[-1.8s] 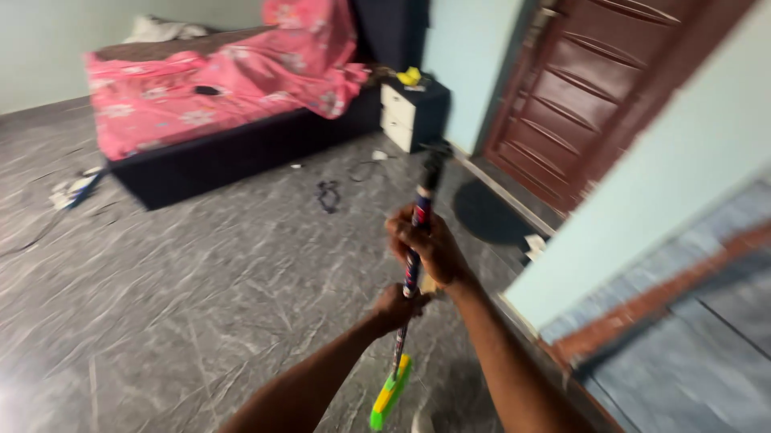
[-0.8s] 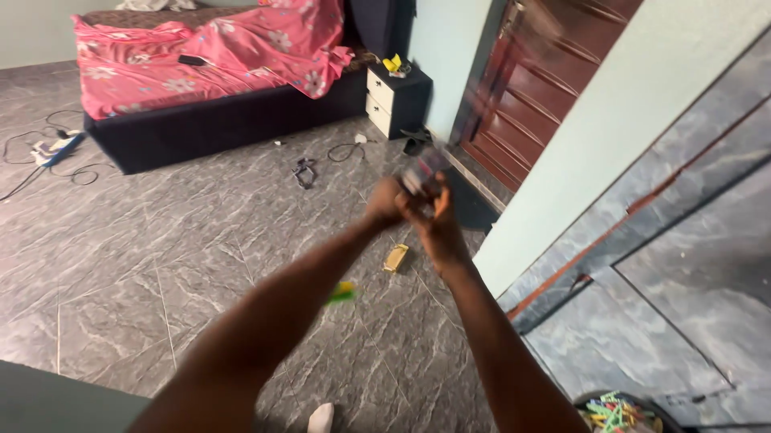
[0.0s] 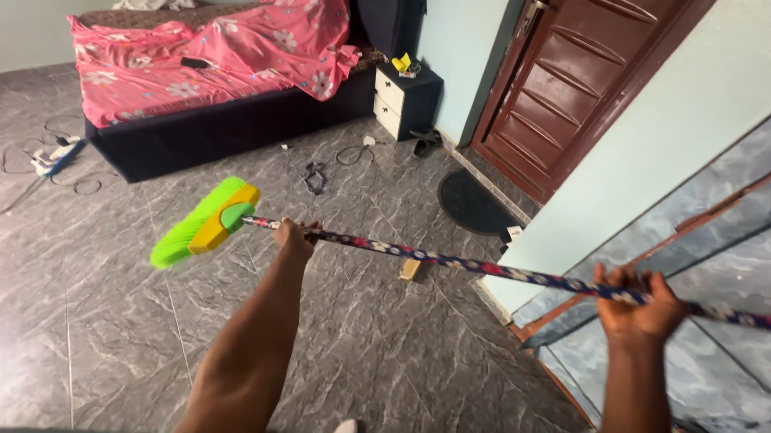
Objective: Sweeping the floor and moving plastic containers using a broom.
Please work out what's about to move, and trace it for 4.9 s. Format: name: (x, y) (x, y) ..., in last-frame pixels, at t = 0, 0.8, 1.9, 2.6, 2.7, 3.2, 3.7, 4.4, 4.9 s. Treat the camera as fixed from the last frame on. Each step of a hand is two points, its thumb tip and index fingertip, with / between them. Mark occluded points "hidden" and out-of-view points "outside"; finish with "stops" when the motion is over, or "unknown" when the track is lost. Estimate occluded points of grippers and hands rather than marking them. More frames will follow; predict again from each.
green and yellow broom with floral handle: (416, 254) (377, 212) (375, 218) (397, 235) (431, 256) (604, 365) outside outside outside
left hand: (288, 217)/(291, 224) (306, 159)/(311, 163) (307, 171)/(310, 173) (303, 187)/(302, 194) (341, 209)/(335, 219) (730, 369)/(704, 339) outside unknown
right hand: (658, 276)/(646, 276) (410, 214)/(391, 216) (395, 225)/(399, 225) (422, 227)/(405, 235) (457, 249)/(444, 253) (521, 352)/(515, 361) outside outside outside

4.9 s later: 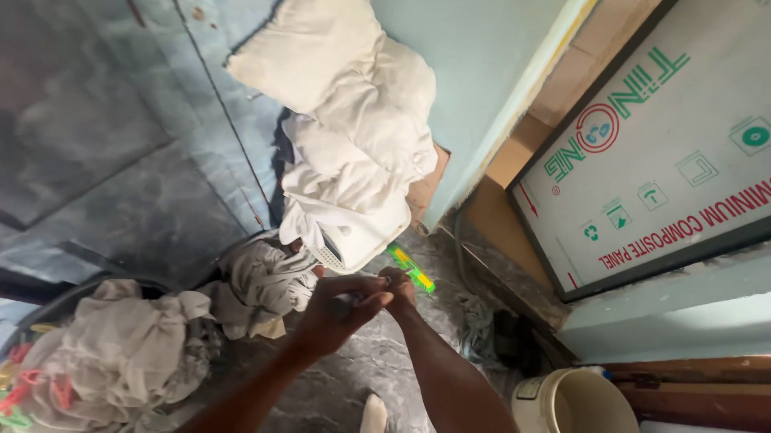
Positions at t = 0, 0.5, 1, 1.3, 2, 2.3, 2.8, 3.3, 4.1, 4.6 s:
green and yellow broom with floral handle: (395, 279) (423, 279) (433, 281) (420, 279) (377, 305) (378, 282) (347, 322) (364, 325) (357, 336) (302, 397)
left hand: (384, 301)/(384, 295) (430, 316)/(419, 309) (446, 325)/(430, 316) (424, 327)/(413, 307) (353, 323)/(348, 316) (346, 284)/(349, 287) (326, 337)/(320, 331) (334, 354)/(317, 342) (339, 367)/(318, 350) outside
right hand: (377, 281)/(381, 278) (421, 281)/(419, 269) (427, 279)/(425, 269) (419, 277)/(415, 265) (380, 307)/(377, 303) (386, 287)/(386, 272) (361, 324)/(359, 323) (384, 321)/(379, 321) (374, 328)/(367, 328) (324, 389)/(315, 389)

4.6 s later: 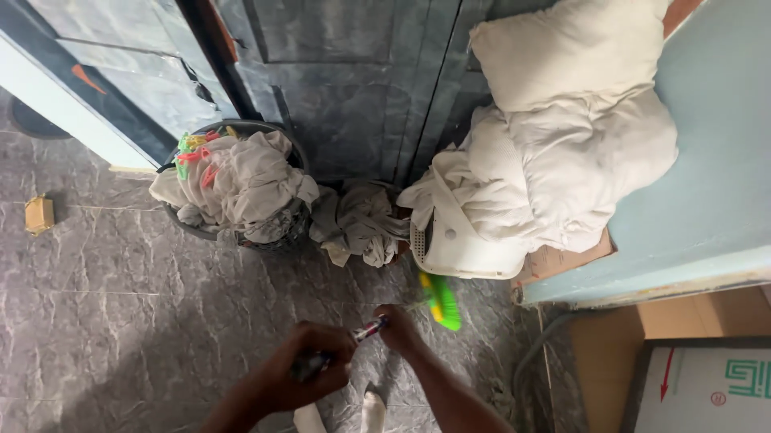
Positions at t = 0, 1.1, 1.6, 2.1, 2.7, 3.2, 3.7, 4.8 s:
green and yellow broom with floral handle: (373, 326) (381, 333) (427, 351) (381, 318) (435, 329) (297, 338) (415, 360) (388, 344)
left hand: (349, 367)/(334, 355) (386, 399)/(346, 402) (417, 405)/(399, 406) (374, 370)/(359, 382) (422, 380)/(412, 377) (263, 422)/(260, 399) (361, 414)/(361, 409) (308, 364)/(305, 373)
right hand: (386, 321)/(380, 314) (383, 324)/(381, 325) (434, 340)/(434, 340) (374, 315)/(371, 318) (442, 317)/(438, 315) (317, 327)/(317, 329) (436, 340)/(435, 340) (416, 332)/(428, 331)

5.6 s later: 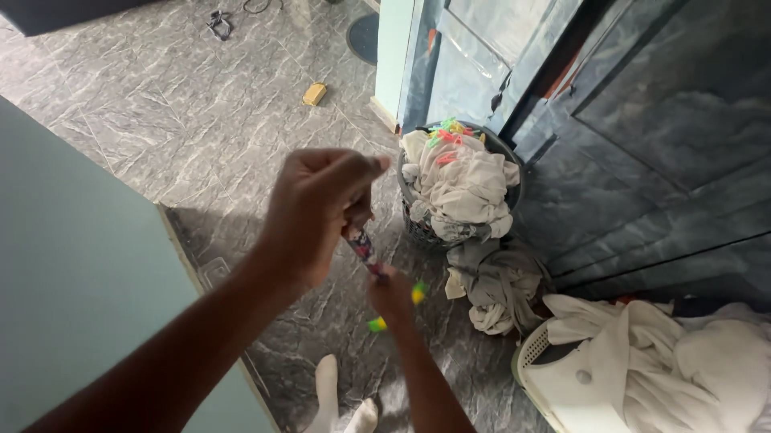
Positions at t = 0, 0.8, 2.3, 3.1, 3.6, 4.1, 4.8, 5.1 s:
green and yellow broom with floral handle: (371, 262) (366, 248) (341, 176) (324, 163) (359, 259) (335, 196) (278, 226) (285, 261)
left hand: (378, 169)/(348, 199) (333, 147)/(340, 149) (288, 48)/(277, 67) (297, 35)/(287, 46) (317, 145)/(308, 154) (329, 76)/(320, 86) (246, 132)/(246, 157) (264, 182)/(264, 211)
right hand: (375, 271)/(379, 279) (378, 282)/(387, 287) (363, 218)/(365, 218) (333, 201)/(335, 205) (373, 299)/(374, 303) (344, 233)/(348, 236) (281, 250)/(293, 251) (279, 269)/(304, 270)

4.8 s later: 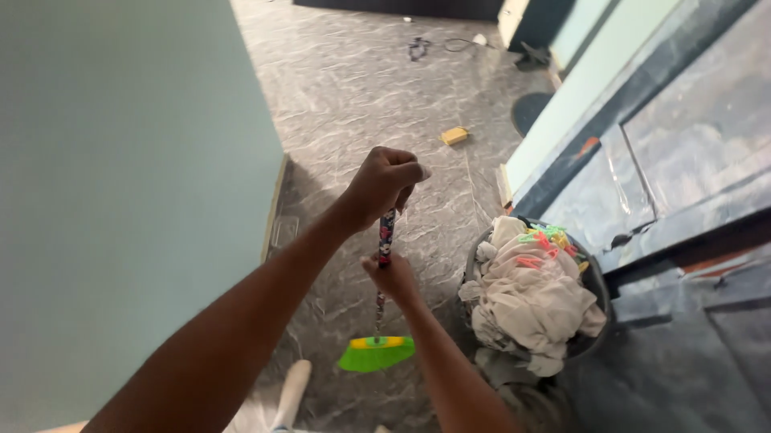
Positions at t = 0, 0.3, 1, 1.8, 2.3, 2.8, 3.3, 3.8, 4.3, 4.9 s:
green and yellow broom with floral handle: (384, 253) (373, 289) outside outside outside outside outside outside outside outside
left hand: (426, 170)/(411, 190) (420, 226)/(401, 249) outside outside outside outside outside outside outside outside
right hand: (365, 267)/(373, 274) (355, 284)/(372, 298) (316, 427)/(323, 421) outside outside outside outside outside outside outside

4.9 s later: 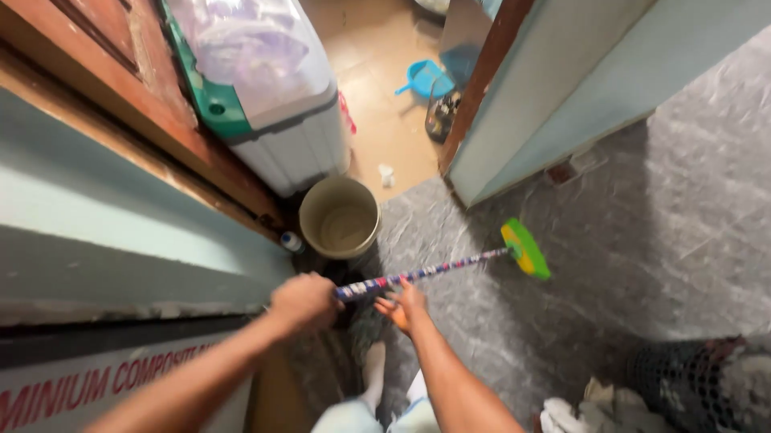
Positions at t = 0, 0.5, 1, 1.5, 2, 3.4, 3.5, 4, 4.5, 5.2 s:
green and yellow broom with floral handle: (416, 275) (331, 240) (352, 205) (379, 243) (402, 255) (380, 221) (396, 231) (395, 247) (430, 282) (452, 264)
left hand: (335, 309)/(324, 308) (220, 252)/(205, 258) (268, 200)/(262, 199) (309, 241)/(299, 240) (329, 263)/(318, 258) (306, 190)/(303, 187) (330, 216)/(323, 208) (310, 248)/(298, 254) (375, 322)/(367, 318) (358, 295)/(359, 278)
right hand: (403, 278)/(400, 276) (314, 239)/(291, 243) (349, 200)/(329, 200) (371, 233)/(356, 236) (389, 248)/(376, 251) (367, 208)/(355, 207) (383, 219)/(370, 219) (377, 236)/(368, 242) (410, 276)/(402, 282) (432, 256)/(424, 264)

